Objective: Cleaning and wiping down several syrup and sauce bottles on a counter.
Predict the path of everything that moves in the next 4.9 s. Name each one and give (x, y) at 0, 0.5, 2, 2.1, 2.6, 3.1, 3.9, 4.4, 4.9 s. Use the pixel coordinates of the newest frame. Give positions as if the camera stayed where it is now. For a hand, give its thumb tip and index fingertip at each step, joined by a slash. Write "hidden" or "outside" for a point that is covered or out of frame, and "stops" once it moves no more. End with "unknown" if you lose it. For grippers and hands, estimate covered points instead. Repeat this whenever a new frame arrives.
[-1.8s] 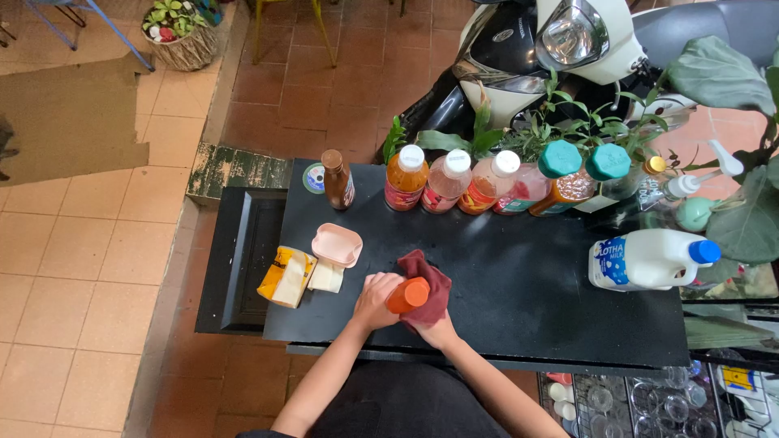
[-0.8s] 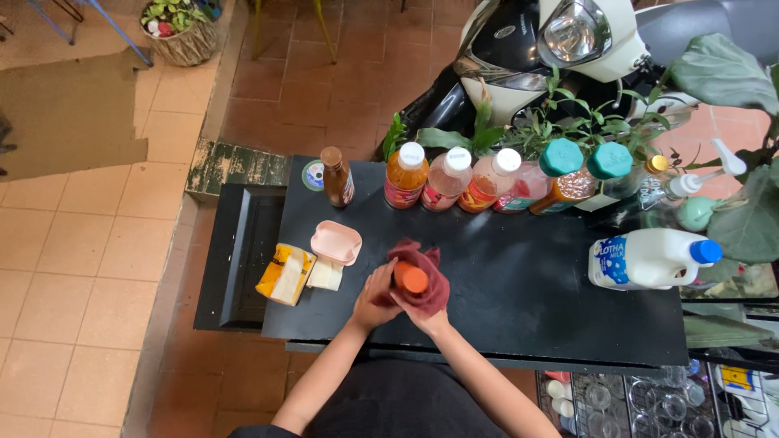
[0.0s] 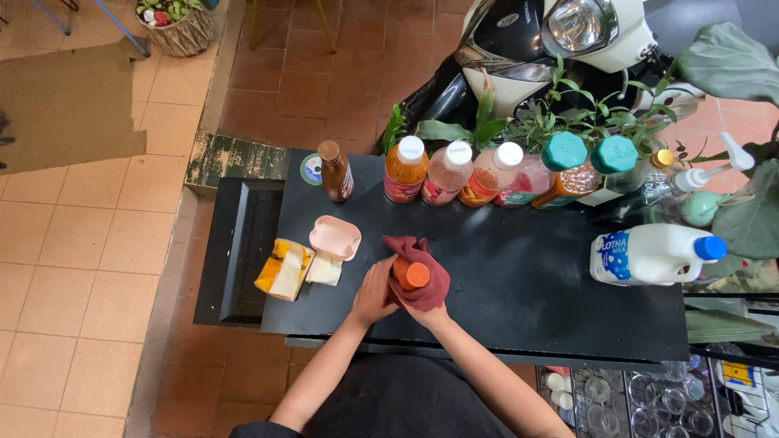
dark red cloth: (428, 273) (429, 277) (436, 279) (432, 273) (439, 287) (432, 262) (430, 282) (448, 309) (470, 290)
left hand: (404, 297)/(393, 256) (398, 300)/(394, 256) (406, 295)/(394, 255) (412, 296)/(395, 256) (408, 299)/(394, 255) (409, 294)/(397, 254) (401, 303)/(384, 255) (420, 335)/(419, 323) (467, 341)/(464, 334)
right hand: (393, 292)/(410, 261) (395, 293)/(411, 262) (407, 287)/(419, 263) (400, 286)/(412, 260) (409, 300)/(421, 270) (393, 280)/(404, 242) (402, 300)/(420, 264) (420, 326)/(426, 309) (465, 312)/(465, 300)

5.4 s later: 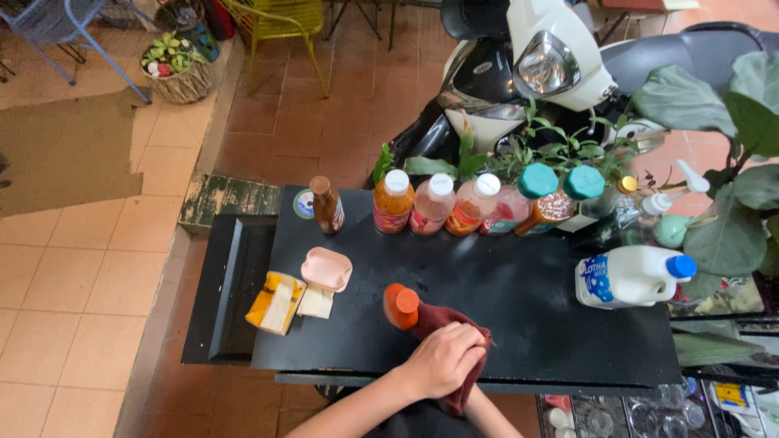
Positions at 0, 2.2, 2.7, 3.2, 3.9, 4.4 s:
orange caramel sauce bottle: (400, 305) (403, 302) (404, 296) (396, 288) (406, 294) (406, 297)
dark red cloth: (448, 341) hidden (423, 316) (420, 297) (425, 311) (418, 299)
left hand: (480, 353)/(479, 348) (387, 305)/(387, 284) (398, 313)/(391, 280) (401, 313)/(389, 275) (397, 318)/(395, 277) (401, 324)/(404, 290)

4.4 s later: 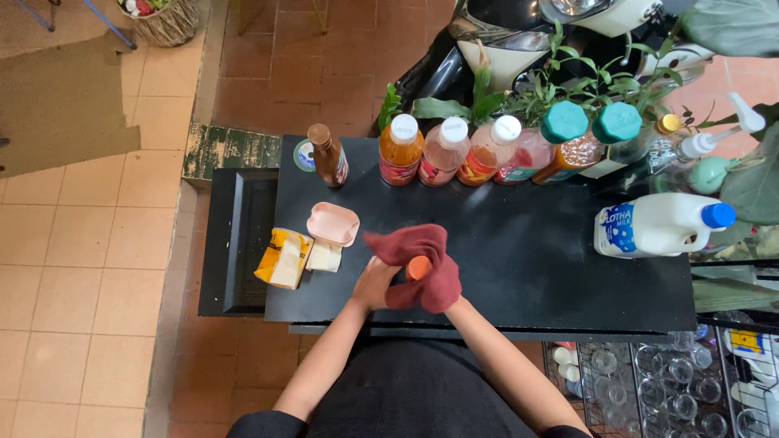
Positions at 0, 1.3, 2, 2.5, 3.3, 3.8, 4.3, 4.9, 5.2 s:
orange caramel sauce bottle: (414, 268) (381, 286) (387, 299) (389, 302) (388, 269) (384, 265) (387, 270) (393, 266) (389, 260)
dark red cloth: (426, 265) (464, 317) (444, 304) (423, 298) (417, 270) (411, 271) (425, 290) (418, 269) (417, 267)
left hand: (410, 291)/(411, 257) (361, 285)/(361, 250) (363, 289)/(359, 293) (417, 291)/(406, 293) (408, 268)/(394, 255) (399, 292)/(366, 248) (407, 277)/(387, 247) (398, 273)/(403, 261) (407, 262)/(396, 264)
right hand: (414, 270)/(416, 250) (429, 309)/(427, 270) (401, 310)/(413, 267) (413, 272)/(390, 255) (421, 255)/(395, 243) (376, 273)/(376, 237) (397, 299)/(393, 258) (416, 248)/(393, 234) (401, 252)/(387, 243)

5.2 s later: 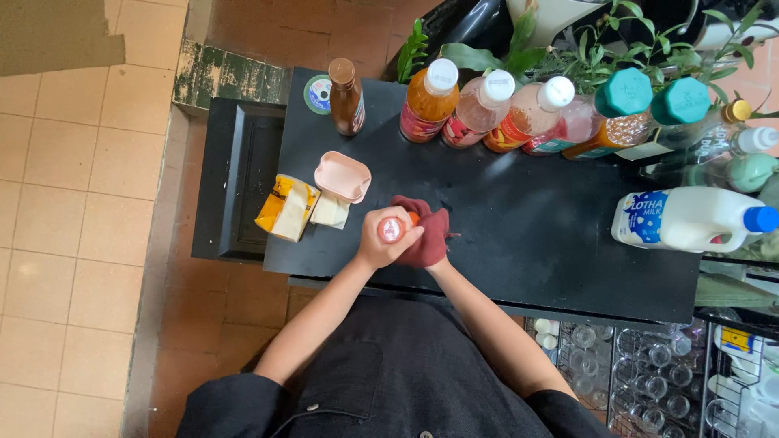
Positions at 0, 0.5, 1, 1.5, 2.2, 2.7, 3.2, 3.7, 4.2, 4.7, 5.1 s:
orange caramel sauce bottle: (399, 226) (401, 162) (384, 123) (385, 113) (381, 107) stops
dark red cloth: (426, 234) (474, 266) (460, 279) (461, 278) (459, 281) (464, 281) (475, 267) (443, 247) (457, 251) (430, 248) (447, 258)
amber syrup bottle with white cap: (430, 102) (430, 102) (430, 102) (430, 102) (430, 102) (430, 111) (431, 213) (423, 245) (432, 244) (424, 242) (431, 244)
left hand: (420, 230)/(408, 232) (426, 167)/(413, 150) (402, 119)/(388, 95) (389, 119)/(390, 71) (403, 102)/(402, 48) (443, 126)/(435, 88) (443, 234)/(442, 196) (414, 254)/(414, 214) (407, 262)/(409, 222) (405, 248)/(410, 222) (411, 264)/(410, 225)
right hand: (411, 218)/(396, 206) (498, 239)/(466, 227) (448, 292)/(467, 247) (447, 285)/(460, 247) (455, 272)/(455, 251) (458, 267)/(442, 261) (449, 274)/(459, 246) (421, 244)/(431, 216) (404, 275)/(448, 213) (407, 251)/(414, 224) (397, 228)/(424, 200)

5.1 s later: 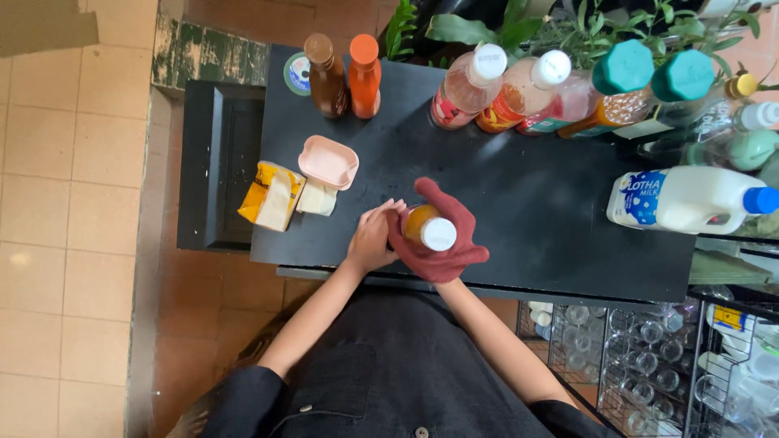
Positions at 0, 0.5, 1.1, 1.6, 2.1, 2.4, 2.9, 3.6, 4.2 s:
dark red cloth: (443, 246) (437, 246) (447, 246) (459, 229) (450, 232) (471, 212) (451, 224) (449, 239) (449, 236)
amber syrup bottle with white cap: (426, 229) (429, 227) (437, 224) (431, 215) (432, 209) stops
left hand: (406, 247)/(403, 207) (406, 260)/(405, 209) (402, 245)/(403, 215) (407, 236)/(405, 197) (405, 231)/(404, 192) (410, 232)/(402, 192) (406, 233)/(402, 198) (403, 231)/(399, 193) (398, 230)/(399, 192)
right hand: (390, 216)/(417, 185) (384, 221)/(435, 178) (443, 197)/(431, 190) (397, 236)/(416, 183) (415, 233)/(422, 186) (451, 221)/(488, 205) (439, 211)/(447, 178) (394, 217)/(435, 185) (401, 214)/(438, 176)

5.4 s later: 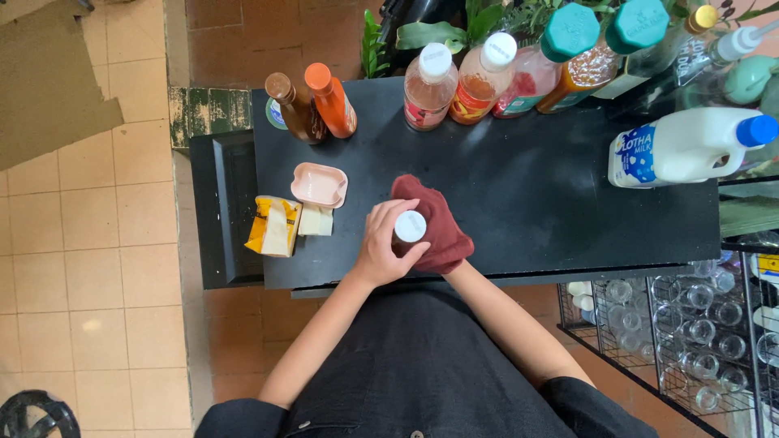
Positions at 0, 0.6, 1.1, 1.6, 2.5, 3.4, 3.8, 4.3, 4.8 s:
dark red cloth: (438, 226) (439, 231) (439, 227) (441, 239) (428, 242) (425, 239) (435, 250) (440, 260) (441, 252)
left hand: (426, 244)/(414, 203) (419, 247)/(417, 214) (427, 247)/(404, 213) (406, 244)/(414, 209) (372, 234)/(382, 215) (406, 255)/(392, 212) (410, 254)/(397, 210) (410, 253)/(394, 209) (404, 248)/(395, 210)
right hand: (391, 229)/(395, 205) (392, 237)/(398, 204) (387, 228)/(395, 216) (391, 247)/(403, 207) (373, 240)/(391, 199) (397, 239)/(390, 220) (379, 246)/(396, 209) (375, 260)/(406, 199) (394, 257)/(412, 209)

